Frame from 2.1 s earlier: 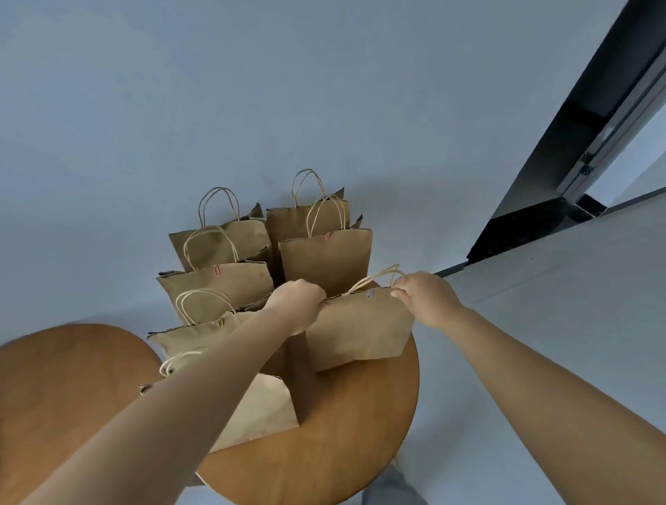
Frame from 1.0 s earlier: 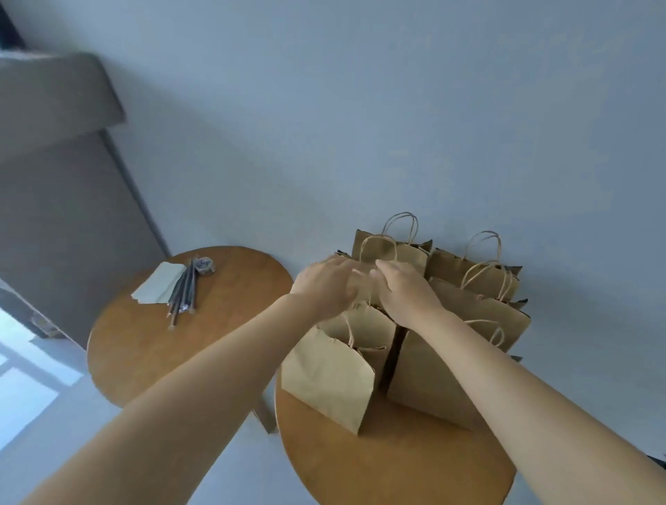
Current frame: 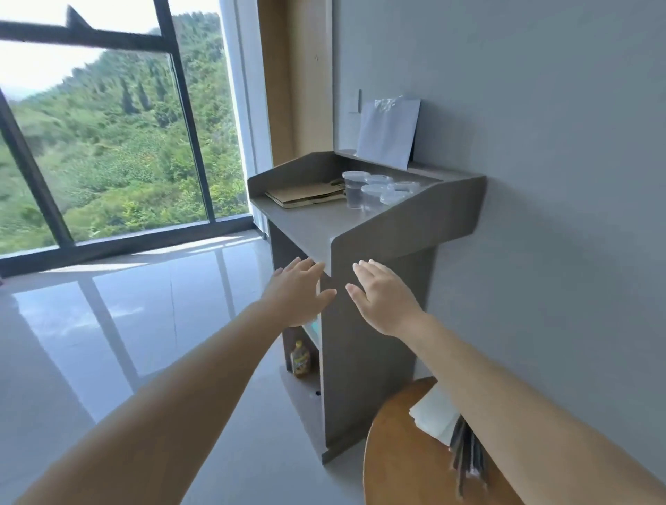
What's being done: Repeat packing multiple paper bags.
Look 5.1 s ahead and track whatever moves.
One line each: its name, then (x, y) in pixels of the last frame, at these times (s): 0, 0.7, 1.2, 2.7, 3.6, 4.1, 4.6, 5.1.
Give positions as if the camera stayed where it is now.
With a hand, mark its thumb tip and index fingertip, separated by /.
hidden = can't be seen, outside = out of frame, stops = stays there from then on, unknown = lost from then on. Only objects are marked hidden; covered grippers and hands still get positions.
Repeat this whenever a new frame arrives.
brown paper bag: (305, 193) (305, 193) (305, 193) (295, 178) (251, 233) (212, 280) (180, 395) (204, 418)
left hand: (336, 285)/(324, 257) (269, 214)/(265, 211) (287, 196)/(282, 196) (284, 184)/(289, 181) (251, 210)/(255, 204) (175, 265)/(204, 278) (183, 339)/(198, 335) (232, 363)/(232, 368)
right hand: (349, 282)/(355, 259) (277, 219)/(288, 210) (291, 207)/(301, 200) (305, 181)/(304, 179) (269, 186)/(291, 202) (211, 277)/(222, 267) (137, 439)/(156, 440) (175, 421)/(208, 425)

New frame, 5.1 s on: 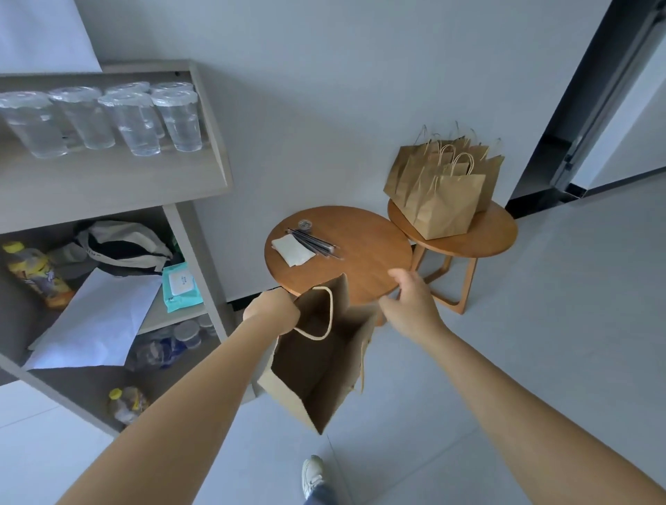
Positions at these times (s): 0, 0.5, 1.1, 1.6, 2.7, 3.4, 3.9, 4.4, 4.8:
brown paper bag: (317, 356) (324, 277) (343, 256) (346, 252) hidden hidden (334, 258) stops
clear lidded cup of water: (135, 123) (135, 123) (135, 123) (135, 123) (135, 123) (126, 117) (169, 145) (300, 174) (363, 177)
left hand: (286, 306)/(287, 311) (306, 216)/(287, 221) (320, 248)/(298, 230) (318, 227)/(307, 207) (156, 128)/(129, 121) (152, 128)/(122, 120) (202, 150)/(161, 147) (328, 191)/(298, 164) (320, 199)/(327, 195)
right hand: (382, 291)/(388, 265) (379, 243)/(375, 241) (374, 221)/(371, 221) (363, 208)/(361, 210) (148, 97)/(147, 92) (125, 111)/(137, 109) (170, 132)/(182, 135) (303, 181)/(278, 142) (356, 179)/(355, 150)

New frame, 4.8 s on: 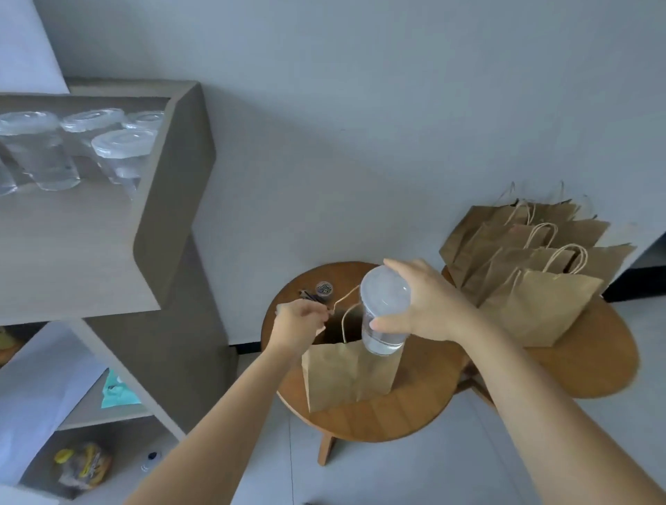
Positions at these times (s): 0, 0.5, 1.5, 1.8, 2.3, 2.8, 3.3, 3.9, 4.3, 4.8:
brown paper bag: (349, 367) (356, 359) (368, 358) (364, 364) (355, 367) stops
clear lidded cup of water: (385, 309) (402, 283) (350, 357) (348, 363) (354, 354) stops
white paper napkin: (295, 321) (295, 321) (295, 321) (295, 321) (295, 321) (295, 321) (295, 321) (297, 322) (298, 323) (300, 306)
wrapped black straw: hidden hidden hidden hidden hidden hidden (315, 318) (321, 320) (321, 320) (305, 301)
left hand: (315, 315)/(328, 307) (355, 363)/(337, 316) (357, 370)/(335, 310) (356, 368)/(333, 311) (315, 301)/(317, 292) (285, 322)/(284, 330) (295, 328)/(281, 330) (291, 327)/(281, 327) (291, 327)/(289, 328) (303, 292)/(304, 294)
right hand: (368, 320)/(381, 253) (383, 288)/(415, 245) (352, 375)/(342, 331) (350, 375)/(346, 342) (368, 262)/(367, 270) (330, 299)/(330, 304) (326, 327)/(326, 331) (323, 321)/(328, 326) (322, 322)/(327, 327) (305, 307)/(312, 299)

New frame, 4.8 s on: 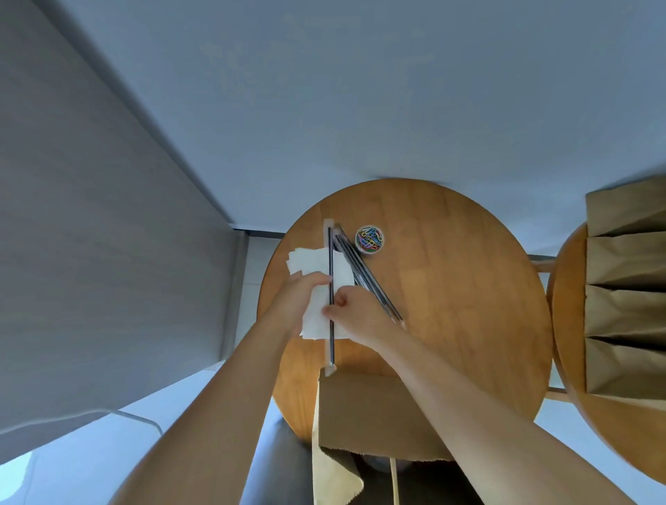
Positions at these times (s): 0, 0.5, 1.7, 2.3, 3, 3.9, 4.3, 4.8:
brown paper bag: (380, 432) (380, 432) (380, 432) (380, 432) (380, 432) (393, 435) (403, 453) (389, 441)
white paper napkin: (321, 299) (458, 377) outside hidden hidden hidden hidden hidden
wrapped black straw: (331, 297) (428, 355) hidden hidden hidden hidden hidden hidden
small blue paper clip: hidden hidden hidden hidden hidden (503, 407) (502, 476) outside
left hand: (331, 277)/(333, 273) (497, 382)/(475, 343) (374, 414)/(368, 398) (345, 265)/(345, 271) (329, 267)/(329, 264) (359, 430)/(371, 413) outside/(425, 421) (418, 452)/(416, 444)
right hand: (329, 308)/(343, 310) (478, 341)/(453, 322) (537, 479)/(523, 463) (386, 261)/(377, 268) (372, 241)/(368, 249) (502, 395)/(487, 392) (502, 461)/(484, 455) outside

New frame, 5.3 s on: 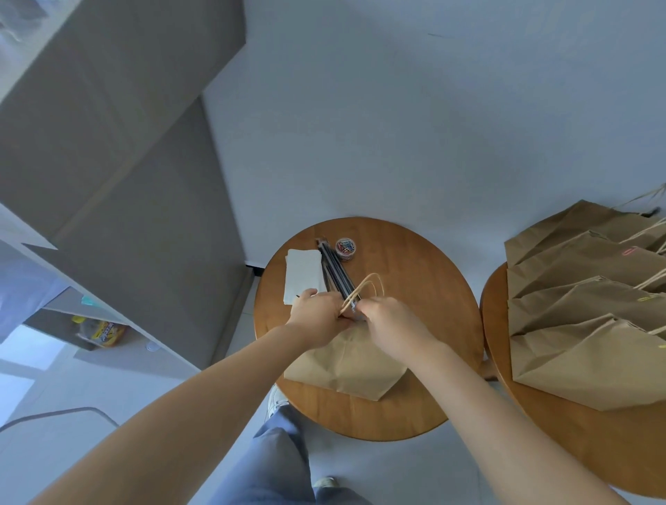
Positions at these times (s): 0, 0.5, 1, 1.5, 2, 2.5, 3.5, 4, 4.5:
brown paper bag: (347, 359) (346, 360) (338, 361) (347, 358) (389, 402) (618, 485) outside outside outside
small blue paper clip: (355, 306) (358, 311) (361, 316) (364, 321) (410, 361) outside outside outside outside
left hand: (354, 312)/(354, 317) (351, 310)/(346, 316) (351, 312)/(350, 320) (359, 312)/(355, 320) (386, 358)/(375, 344) (525, 478)/(522, 440) outside outside outside
right hand: (373, 308)/(359, 310) (361, 305)/(346, 298) (365, 339)/(355, 312) (394, 351)/(410, 322) (453, 387)/(490, 420) outside outside outside outside

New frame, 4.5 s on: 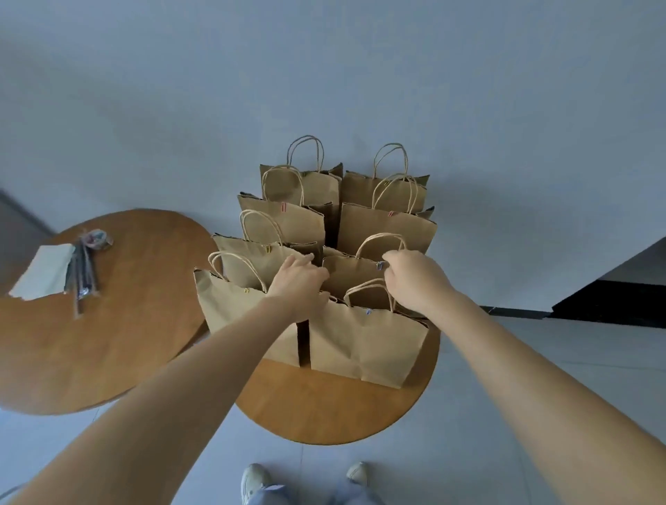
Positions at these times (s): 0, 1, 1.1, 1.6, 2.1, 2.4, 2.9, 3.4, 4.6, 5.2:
left hand: (329, 285)/(327, 272) outside outside outside outside outside outside outside outside outside
right hand: (391, 260)/(385, 256) outside outside outside outside outside outside outside outside outside

